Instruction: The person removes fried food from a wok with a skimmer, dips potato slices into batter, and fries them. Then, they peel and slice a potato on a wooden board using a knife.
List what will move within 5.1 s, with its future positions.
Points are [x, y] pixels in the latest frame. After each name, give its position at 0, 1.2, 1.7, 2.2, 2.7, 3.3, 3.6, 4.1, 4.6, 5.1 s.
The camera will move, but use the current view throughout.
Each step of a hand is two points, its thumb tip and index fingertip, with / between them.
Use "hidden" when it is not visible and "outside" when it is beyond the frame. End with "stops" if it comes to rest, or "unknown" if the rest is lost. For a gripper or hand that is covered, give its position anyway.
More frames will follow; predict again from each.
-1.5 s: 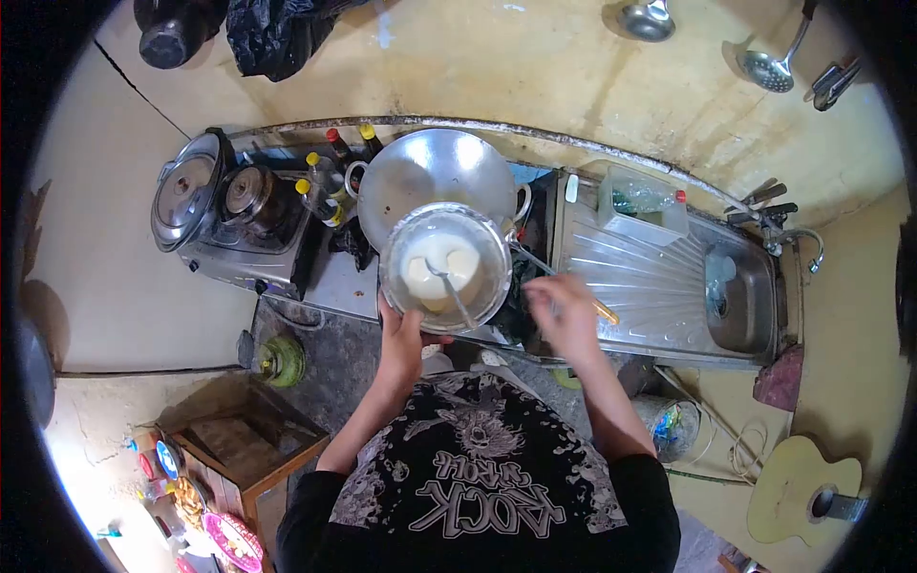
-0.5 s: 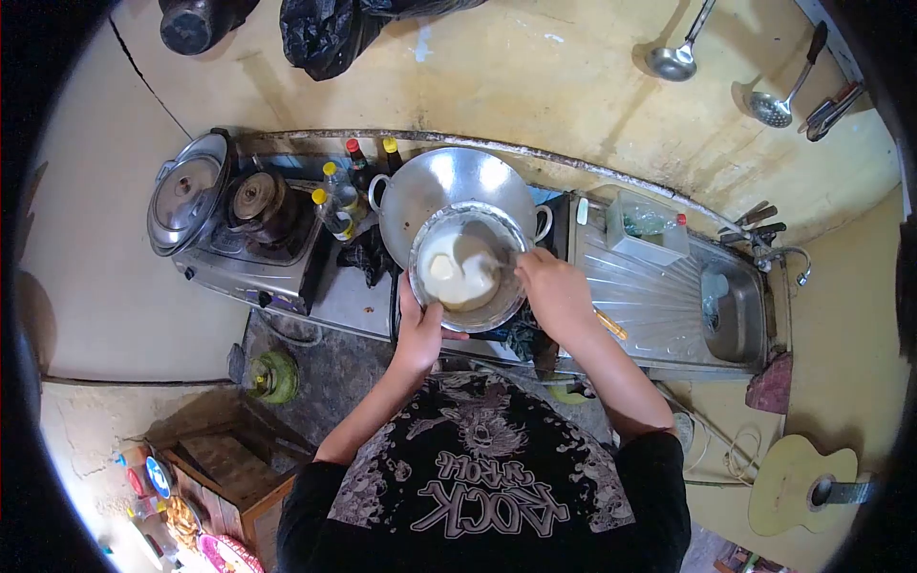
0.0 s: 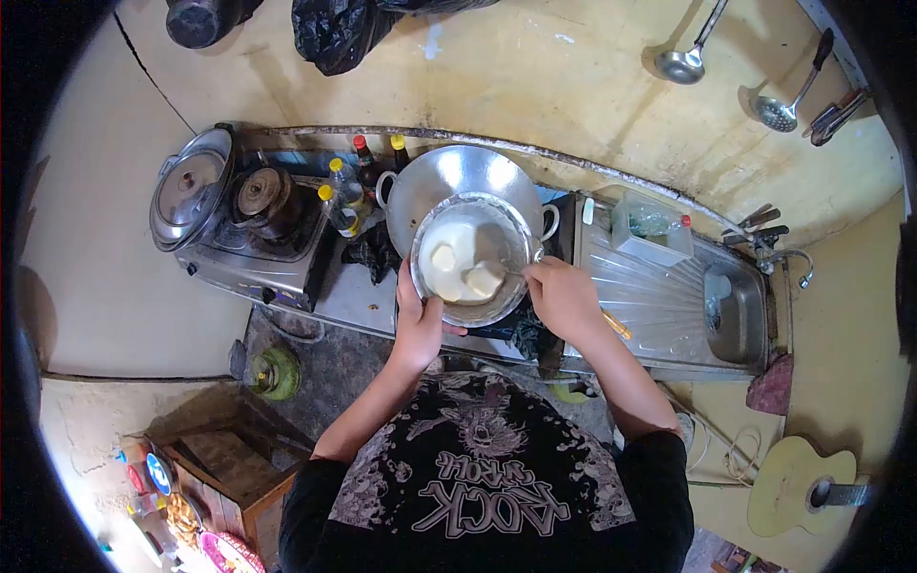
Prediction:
metal batter bowl: [471, 262] [466, 257] [465, 262] [464, 265] [463, 267] [454, 265] [451, 262] [414, 214] [354, 223] [351, 239]
metal spoon: [507, 275] [494, 237] [497, 257] [495, 273] [489, 291] [484, 294] [481, 289] [472, 213] [485, 210] [489, 198]
battered potato slice: hidden hidden hidden [471, 299] [465, 293] [453, 297] [446, 287] [444, 203] [465, 205] [463, 212]
left hand: [434, 301]/[413, 255] [428, 296]/[406, 250] [426, 299]/[406, 250] [428, 298]/[404, 252] [426, 297]/[409, 253] [422, 294]/[398, 254] [421, 289]/[397, 251] [396, 244]/[374, 226] [341, 253]/[315, 249] [336, 272]/[311, 263]
right hand: [532, 280]/[531, 279] [535, 260]/[528, 250] [527, 272]/[522, 267] [522, 277]/[517, 273] [510, 291]/[506, 288] [516, 293]/[509, 289] [508, 287]/[501, 286] [502, 216]/[497, 215] [500, 208]/[497, 209] [507, 197]/[508, 199]

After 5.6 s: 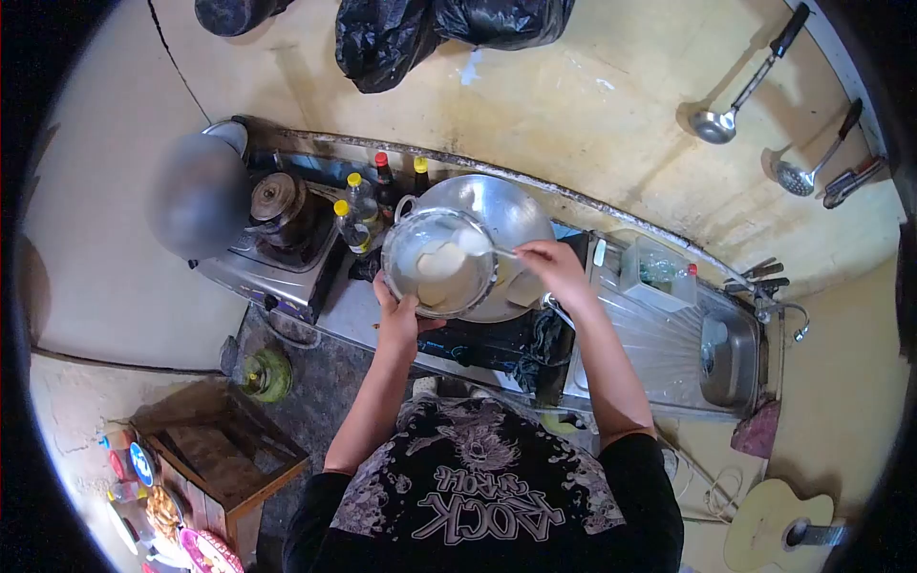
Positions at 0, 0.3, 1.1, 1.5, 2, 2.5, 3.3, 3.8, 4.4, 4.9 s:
metal batter bowl: [438, 262] [467, 272] [469, 285] [471, 284] [477, 282] [472, 284] [470, 281] [454, 277] [411, 250] [385, 251]
metal spoon: [490, 249] [484, 297] [494, 311] [500, 305] [514, 315] [488, 318] [482, 318] [487, 303] [502, 252] [491, 270]
battered potato slice: hidden hidden hidden hidden hidden [459, 309] [453, 312] [458, 291] [477, 238] [471, 262]
left hand: [413, 293]/[391, 268] [434, 311]/[414, 270] [433, 327]/[410, 279] [434, 328]/[409, 279] [438, 329]/[415, 281] [435, 331]/[412, 283] [437, 322]/[414, 279] [426, 309]/[404, 280] [395, 284]/[368, 267] [369, 280]/[343, 272]
right hand: [521, 253]/[517, 252] [509, 301]/[508, 297] [519, 323]/[518, 316] [526, 323]/[523, 313] [537, 319]/[539, 320] [504, 325]/[509, 320] [506, 326]/[507, 322] [513, 310]/[512, 305] [523, 260]/[522, 259] [501, 271]/[504, 272]

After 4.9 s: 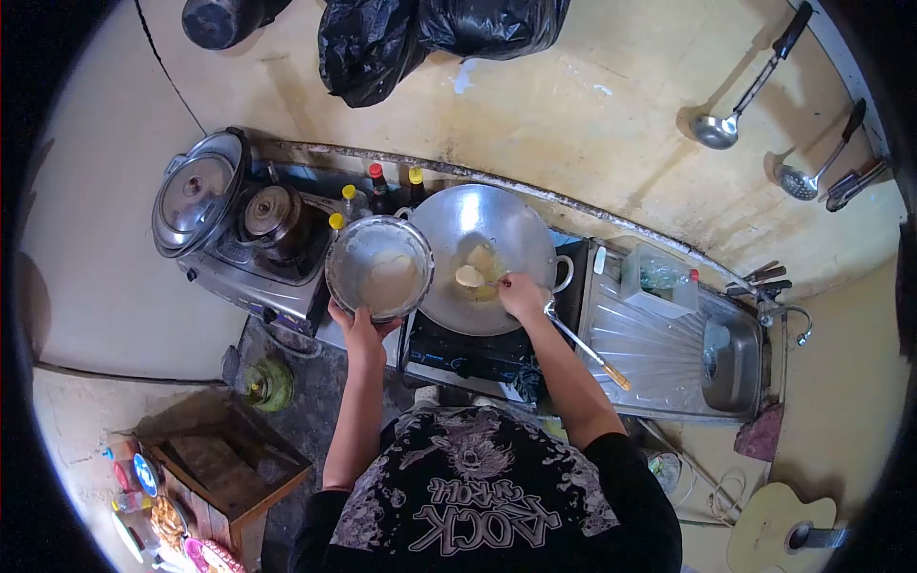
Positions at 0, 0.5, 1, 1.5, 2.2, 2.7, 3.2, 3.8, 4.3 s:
metal batter bowl: [380, 268] [375, 279] [433, 289] [449, 296] [455, 301] [444, 295] [422, 275] [388, 271] [395, 280]
metal spoon: [489, 282] [488, 292] [465, 281] [479, 314] [473, 330] [476, 330] [501, 282] [522, 274] [517, 269]
battered potato slice: hidden hidden hidden [460, 313] [443, 327] [446, 321] [475, 269] [501, 271] [501, 271]
left hand: [364, 298]/[338, 290] [361, 310]/[334, 301] [411, 319]/[387, 299] [420, 329]/[396, 296] [425, 334]/[405, 299] [418, 321]/[394, 296] [407, 309]/[382, 291] [375, 301]/[349, 292] [381, 311]/[353, 297]
right hand: [499, 283]/[502, 283] [498, 289]/[506, 289] [495, 295]/[494, 284] [508, 319]/[506, 314] [496, 331]/[492, 325] [503, 329]/[495, 326] [528, 286]/[520, 286] [532, 275]/[533, 276] [542, 268]/[547, 269]

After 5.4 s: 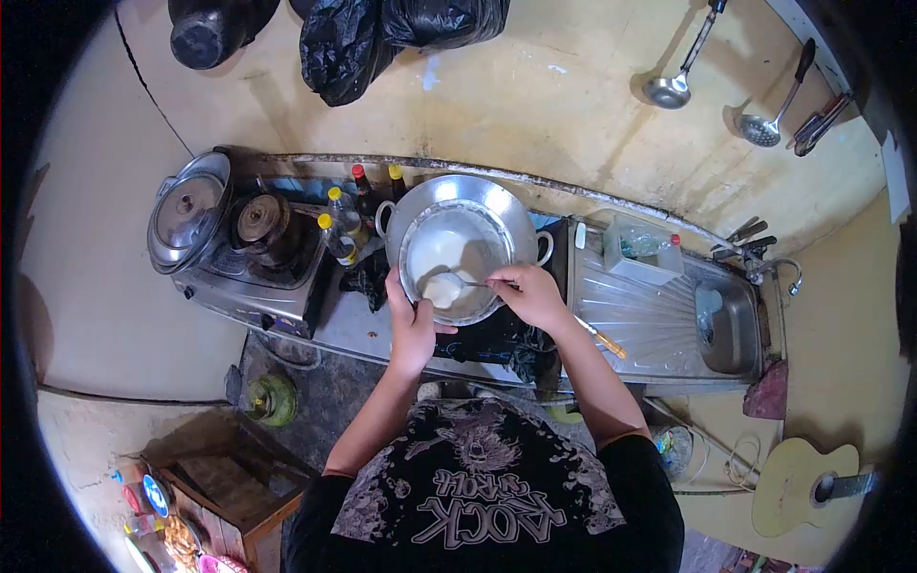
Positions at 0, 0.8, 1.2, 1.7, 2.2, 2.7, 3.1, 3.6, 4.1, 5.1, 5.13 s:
metal batter bowl: [457, 262] [443, 262] [436, 259] [390, 257] [357, 268] [380, 271] [421, 289] [390, 473] outside outside outside
metal spoon: [471, 282] [471, 295] [470, 290] [490, 260] [491, 278] [496, 260] [443, 291] [409, 478] outside outside outside
battered potato slice: [441, 291] [439, 295] [439, 281] [467, 249] [474, 271] [474, 271] hidden hidden hidden hidden hidden
left hand: [427, 299]/[401, 263] [418, 295]/[392, 264] [412, 293]/[390, 264] [377, 288]/[352, 274] [343, 301]/[319, 292] [363, 303]/[338, 290] [392, 322]/[377, 294] [368, 498]/[346, 471] outside outside outside
right hand: [494, 285]/[492, 281] [496, 297]/[491, 294] [493, 286]/[487, 285] [512, 264]/[507, 266] [502, 268]/[506, 273] [514, 268]/[512, 273] [468, 309]/[471, 306] [428, 492]/[429, 485] outside outside outside

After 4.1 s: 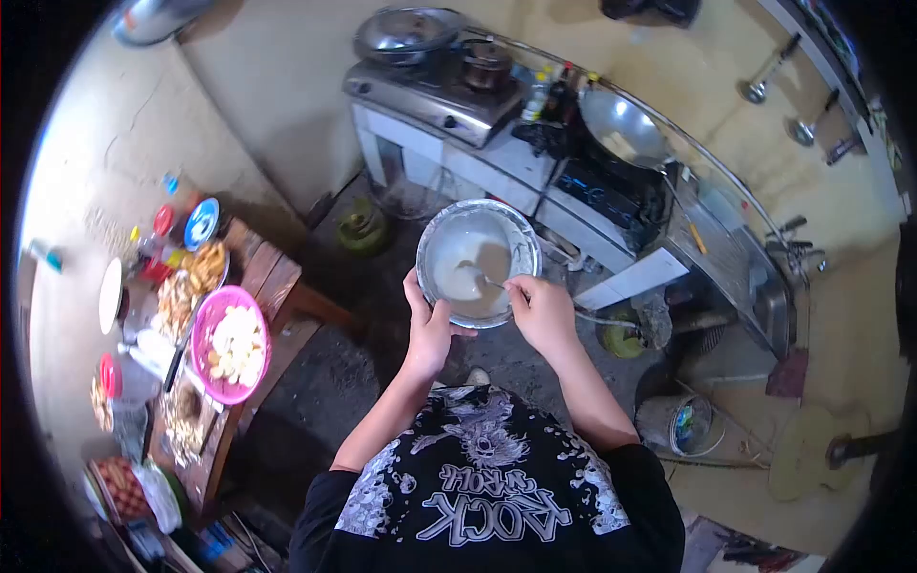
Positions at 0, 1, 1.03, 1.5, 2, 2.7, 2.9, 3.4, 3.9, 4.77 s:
metal batter bowl: [479, 264] [149, 438] stops
metal spoon: [484, 278] [158, 426] stops
silver kitchen knife: hidden [212, 383] [212, 383] [212, 383] [210, 377] [213, 396] [200, 405] [195, 407] [203, 407] [207, 416]
left hand: [447, 299]/[426, 265] [163, 463]/[160, 463] [162, 461]/[160, 462] [158, 445]/[157, 454] [154, 431]/[151, 428] [178, 416]/[167, 402] [178, 415]/[169, 403] [178, 414]/[172, 405] [178, 412]/[172, 403] [181, 384]/[176, 367]
right hand: [512, 287]/[511, 283] [203, 401]/[201, 394] [201, 400]/[199, 395] [190, 419]/[193, 415] [204, 404]/[201, 395] [194, 415]/[199, 409] [186, 421]/[193, 419] [176, 418]/[188, 420] [183, 416]/[195, 418] [186, 418]/[193, 417]

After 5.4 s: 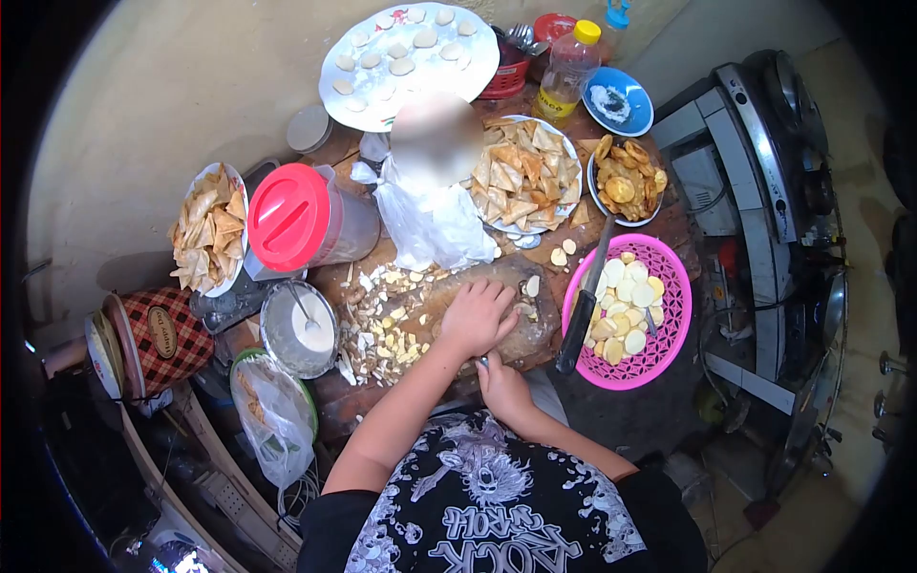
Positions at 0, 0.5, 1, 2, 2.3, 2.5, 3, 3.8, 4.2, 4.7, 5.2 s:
silver kitchen knife: [481, 360] [494, 379] [488, 362] [473, 352] [469, 349] [471, 356] [484, 375] [494, 377] [483, 367] [475, 387] [440, 462]
brown unpeeled potato: hidden hidden hidden [480, 316] [474, 320] [473, 331] hidden hidden [461, 349] [405, 358] [407, 363]
left hand: [517, 313]/[508, 294] [508, 323]/[498, 309] [516, 329]/[506, 309] [491, 321]/[493, 310] [486, 315]/[487, 304] [478, 322]/[475, 315] [483, 347]/[482, 339] [481, 363]/[484, 339] [459, 380]/[452, 349] [406, 380]/[392, 349] [375, 394]/[411, 378]
right hand: [478, 363]/[489, 359] [494, 386]/[502, 382] [489, 376]/[503, 375] [475, 364]/[489, 364] [473, 360]/[486, 360] [479, 369]/[491, 369] [488, 381]/[498, 380] [503, 380]/[514, 376] [500, 377]/[511, 373] [490, 397]/[497, 386] [476, 453]/[487, 424]

